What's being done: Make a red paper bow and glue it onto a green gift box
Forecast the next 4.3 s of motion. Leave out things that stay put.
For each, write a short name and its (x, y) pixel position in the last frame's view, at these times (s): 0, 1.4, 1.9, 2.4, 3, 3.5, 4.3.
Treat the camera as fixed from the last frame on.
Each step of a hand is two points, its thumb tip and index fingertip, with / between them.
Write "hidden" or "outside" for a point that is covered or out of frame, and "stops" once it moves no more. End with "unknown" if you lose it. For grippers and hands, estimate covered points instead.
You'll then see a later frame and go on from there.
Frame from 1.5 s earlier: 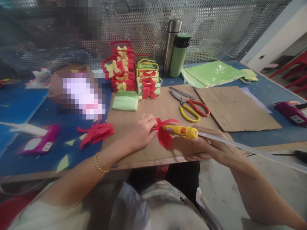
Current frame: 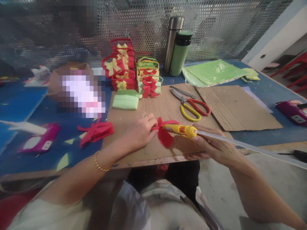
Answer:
yellow hot glue gun: (182, 130) (173, 127) (172, 127) (172, 127) (172, 127) (177, 133) (184, 135)
red paper bow: (164, 130) (155, 130) stops
left hand: (156, 129)/(156, 131) (145, 144)/(151, 138) (148, 142)/(152, 139) (153, 141)/(149, 142) (153, 154)/(153, 144) (149, 149)/(148, 145) (150, 144)/(147, 141)
right hand: (191, 137)/(193, 145) (181, 132)/(183, 141) (181, 132)/(180, 140) (182, 132)/(177, 138) (181, 131)/(182, 139) (188, 138)/(185, 146) (195, 142)/(197, 151)

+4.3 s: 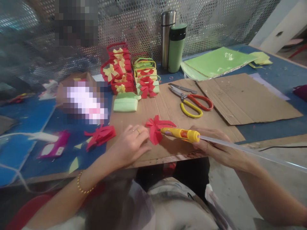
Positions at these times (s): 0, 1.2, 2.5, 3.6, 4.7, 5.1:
yellow hot glue gun: (182, 134) (191, 144) (163, 137) (185, 146) (179, 146) (179, 144)
red paper bow: (155, 130) (159, 145) (155, 148) (159, 145) stops
left hand: (151, 144)/(148, 142) (150, 155)/(153, 158) (146, 151)/(151, 153) (150, 143)/(149, 150) (147, 140)/(149, 147) (152, 143)/(150, 148)
right hand: (193, 140)/(198, 149) (203, 154)/(196, 158) (167, 149)/(159, 143) (192, 155)/(199, 168) (189, 154)/(200, 168) (188, 152)/(200, 167)

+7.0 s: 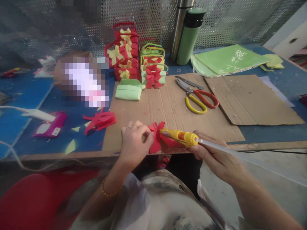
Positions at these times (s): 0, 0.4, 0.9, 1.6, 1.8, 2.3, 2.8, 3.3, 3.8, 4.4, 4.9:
yellow hot glue gun: (180, 136) (185, 138) (192, 137) (204, 133) (199, 136) (192, 134) (186, 133) (182, 131) stops
left hand: (148, 133)/(148, 140) (148, 132)/(148, 140) (148, 131)/(147, 139) (172, 164)/(177, 153) (128, 152)/(134, 143) (140, 138)/(145, 139) (147, 128)/(151, 132) (149, 130)/(154, 130) stops
right hand: (192, 143)/(200, 158) (196, 146)/(202, 159) (205, 146)/(210, 163) (216, 145)/(215, 161) (211, 148)/(212, 163) (203, 146)/(205, 161) (197, 143)/(201, 159) (194, 139)/(200, 156) stops

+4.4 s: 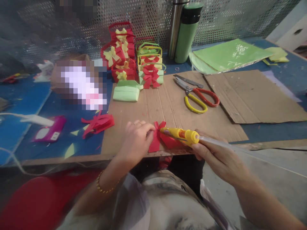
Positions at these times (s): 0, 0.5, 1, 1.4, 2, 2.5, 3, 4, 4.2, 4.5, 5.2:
yellow hot glue gun: (181, 134) (182, 134) (183, 134) (181, 135) (181, 134) (181, 136) (184, 137) (195, 136) (205, 134) (209, 131) (201, 137)
red paper bow: (158, 135) (158, 136) (158, 135) (158, 135) (158, 136) (158, 135) (159, 134) (162, 133) (163, 132) (164, 131) (154, 134)
left hand: (150, 131)/(154, 133) (149, 132)/(153, 132) (151, 131)/(153, 133) (150, 131)/(154, 132) (142, 132)/(145, 135) (162, 150)/(156, 144) (163, 151)/(159, 145) (164, 150)/(160, 143) (164, 149)/(161, 143) (174, 152)/(174, 142) (170, 153)/(170, 139)
right hand: (192, 142)/(201, 158) (192, 142)/(201, 158) (194, 143)/(201, 158) (191, 143)/(200, 159) (191, 142)/(199, 157) (192, 143)/(199, 157) (194, 145)/(200, 158) (212, 148)/(215, 165) (218, 146)/(220, 164) (222, 144)/(219, 163) (215, 150)/(212, 165)

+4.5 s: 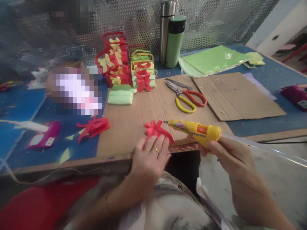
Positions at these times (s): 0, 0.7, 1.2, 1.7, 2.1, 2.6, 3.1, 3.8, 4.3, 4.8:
yellow hot glue gun: (196, 129) (190, 135) (188, 134) (190, 135) (186, 136) (185, 136) (181, 138) (178, 137) (175, 136) (172, 131)
red paper bow: (157, 132) (147, 135) (148, 135) (147, 133) (145, 135) (145, 135) (146, 135) (147, 133) (149, 131) (150, 130)
left hand: (167, 151)/(167, 141) (163, 152)/(163, 138) (160, 151)/(161, 145) (151, 149)/(162, 141) (150, 148)/(160, 143) (156, 150)/(162, 147) (159, 152)/(159, 149) (150, 146)/(156, 145) (149, 139)/(154, 144) (146, 133)/(148, 138)
right hand: (206, 139)/(207, 158) (201, 145)/(201, 160) (199, 145)/(201, 160) (199, 145)/(201, 160) (196, 145)/(198, 160) (194, 146)/(196, 160) (190, 148)/(194, 160) (186, 146)/(191, 159) (183, 143)/(191, 158) (181, 137)/(189, 153)

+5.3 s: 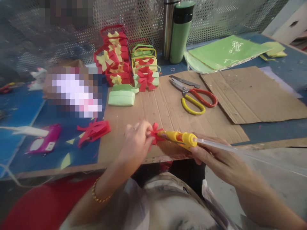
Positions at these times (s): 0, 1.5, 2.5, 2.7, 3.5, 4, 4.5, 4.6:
red paper bow: (154, 133) (151, 132) (151, 131) (151, 131) (151, 131) (151, 131) (148, 133) (148, 133)
left hand: (148, 136)/(151, 134) (155, 139)/(154, 136) (154, 138)/(156, 139) (154, 139)/(156, 139) (154, 138)/(155, 136) (152, 140)/(154, 133) (145, 156)/(155, 154) (145, 154)/(154, 153)

